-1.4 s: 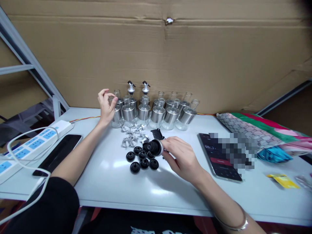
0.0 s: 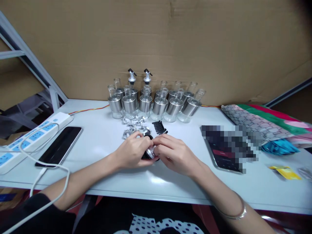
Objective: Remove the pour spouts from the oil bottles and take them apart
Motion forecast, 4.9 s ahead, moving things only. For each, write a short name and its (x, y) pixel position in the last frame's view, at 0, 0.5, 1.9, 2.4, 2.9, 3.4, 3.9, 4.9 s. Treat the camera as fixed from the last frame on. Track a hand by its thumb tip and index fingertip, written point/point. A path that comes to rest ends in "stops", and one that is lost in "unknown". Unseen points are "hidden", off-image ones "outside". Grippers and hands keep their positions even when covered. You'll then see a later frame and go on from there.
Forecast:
silver pour spout body: (151, 153) (146, 151) (147, 151) (149, 153) (151, 159) (153, 161) (153, 164) (149, 168)
left hand: (158, 156)/(153, 148) (156, 159)/(144, 150) (149, 150)/(142, 153) (154, 157)/(144, 156) (155, 160)/(145, 160) (154, 162)/(145, 163) (154, 164)/(145, 166) (148, 163)/(145, 167)
right hand: (158, 149)/(155, 156) (153, 150)/(151, 154) (146, 153)/(154, 148) (148, 156)/(155, 152) (150, 163)/(153, 158) (151, 166)/(152, 162) (151, 168)/(151, 164) (162, 173)/(155, 169)

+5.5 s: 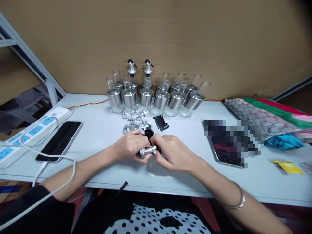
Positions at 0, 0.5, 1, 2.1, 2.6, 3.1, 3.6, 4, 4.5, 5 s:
silver pour spout body: (148, 151) (143, 143) (138, 136) (145, 148) (145, 148) (146, 147) (146, 147) (147, 147) (148, 143) hidden
thin black spout lever: (122, 188) (133, 177) (144, 166) (168, 128) stops
left hand: (150, 150)/(146, 153) (146, 143)/(142, 144) (142, 136)/(138, 137) (148, 147)/(143, 149) (148, 148)/(143, 149) (149, 148)/(144, 147) (153, 155)/(147, 146) (150, 147)/(150, 145) (144, 141)/(152, 142) (148, 142)/(152, 145)
right hand: (155, 150)/(154, 149) (126, 195)/(124, 187) (151, 158)/(149, 164) (171, 131)/(166, 135) (170, 130)/(165, 132) (160, 135)/(156, 134) (157, 144)/(152, 145) (157, 144)/(153, 146) stops

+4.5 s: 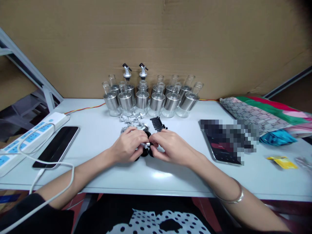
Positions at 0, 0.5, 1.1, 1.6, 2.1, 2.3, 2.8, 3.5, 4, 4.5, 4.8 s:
left hand: (141, 144)/(148, 144) (145, 144)/(149, 147) (148, 146)/(151, 147) (150, 150)/(153, 149) (150, 149)/(150, 148) (148, 147)/(149, 146) (147, 144)/(148, 145) stops
right hand: (153, 145)/(152, 148) (152, 146)/(152, 149) (151, 146)/(153, 149) (152, 151)/(154, 153) (152, 149)/(150, 151) (152, 146)/(149, 146) (149, 142)/(150, 145) (166, 136)/(170, 141) (163, 135)/(165, 141) (163, 136)/(165, 142) (176, 139)/(163, 143)

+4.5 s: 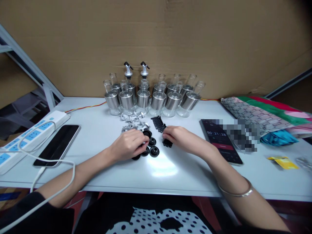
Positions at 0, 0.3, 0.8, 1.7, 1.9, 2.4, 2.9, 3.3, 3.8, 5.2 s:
silver pour spout body: hidden hidden hidden hidden hidden hidden hidden (143, 139) (145, 143) (148, 151)
left hand: (147, 142)/(147, 144) (147, 142)/(148, 144) (147, 142)/(148, 144) (147, 141)/(148, 143) (147, 142)/(148, 144) (147, 142)/(148, 143) (143, 142)/(148, 144) (146, 143)/(149, 137) (148, 146)/(152, 138) (152, 151)/(145, 146)
right hand: (163, 135)/(166, 142) (176, 139)/(163, 143) (176, 139)/(162, 143) (169, 145)/(162, 146) (167, 146)/(162, 146) (168, 146)/(165, 142) (162, 142)/(162, 138) (153, 141)/(151, 137) (151, 142)/(149, 140) (146, 162)/(154, 149)

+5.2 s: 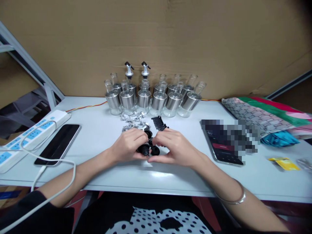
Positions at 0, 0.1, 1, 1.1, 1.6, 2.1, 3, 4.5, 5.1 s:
silver pour spout body: (148, 151) (148, 150) (147, 145) (147, 145) (146, 143) (144, 147) (144, 148) (142, 136) (131, 116)
black ribbed spout stopper: (144, 150) (144, 150) (154, 143) (154, 143) (152, 142) (152, 146) (149, 150) (149, 139) (152, 137)
left hand: (153, 151)/(146, 146) (154, 152)/(145, 147) (152, 150)/(153, 138) (152, 149)/(153, 138) (153, 152)/(152, 136) (153, 156)/(151, 143) (149, 146)/(145, 154) (146, 139)/(143, 143) (135, 118)/(134, 113)
right hand: (147, 162)/(155, 149) (146, 162)/(153, 149) (155, 146)/(157, 147) (155, 146)/(157, 147) (151, 146)/(154, 143) (151, 150)/(157, 152) (154, 152)/(152, 150) (153, 144)/(149, 144) (158, 139)/(151, 137)

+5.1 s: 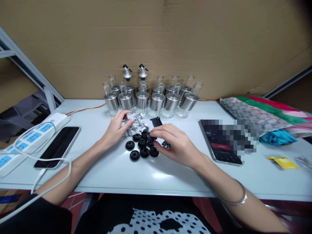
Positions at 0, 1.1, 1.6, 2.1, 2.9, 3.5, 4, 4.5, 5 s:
black ribbed spout stopper: (150, 138) (143, 142) (141, 143) (138, 148) (138, 147) (137, 147) (137, 147) hidden hidden
left hand: (134, 120)/(133, 115) (132, 138)/(139, 137) (132, 146)/(138, 141) (133, 146)/(132, 146) (136, 150)/(133, 147) (138, 156)/(137, 145) (138, 152)/(136, 148) (135, 159)/(136, 149) (135, 158)/(136, 149)
right hand: (156, 140)/(149, 139) (151, 142)/(141, 142) (152, 143)/(138, 144) (152, 151)/(142, 153) (154, 156)/(155, 152) (156, 152)/(149, 144) (155, 153)/(149, 145) (155, 154)/(144, 137) (156, 154)/(144, 140)

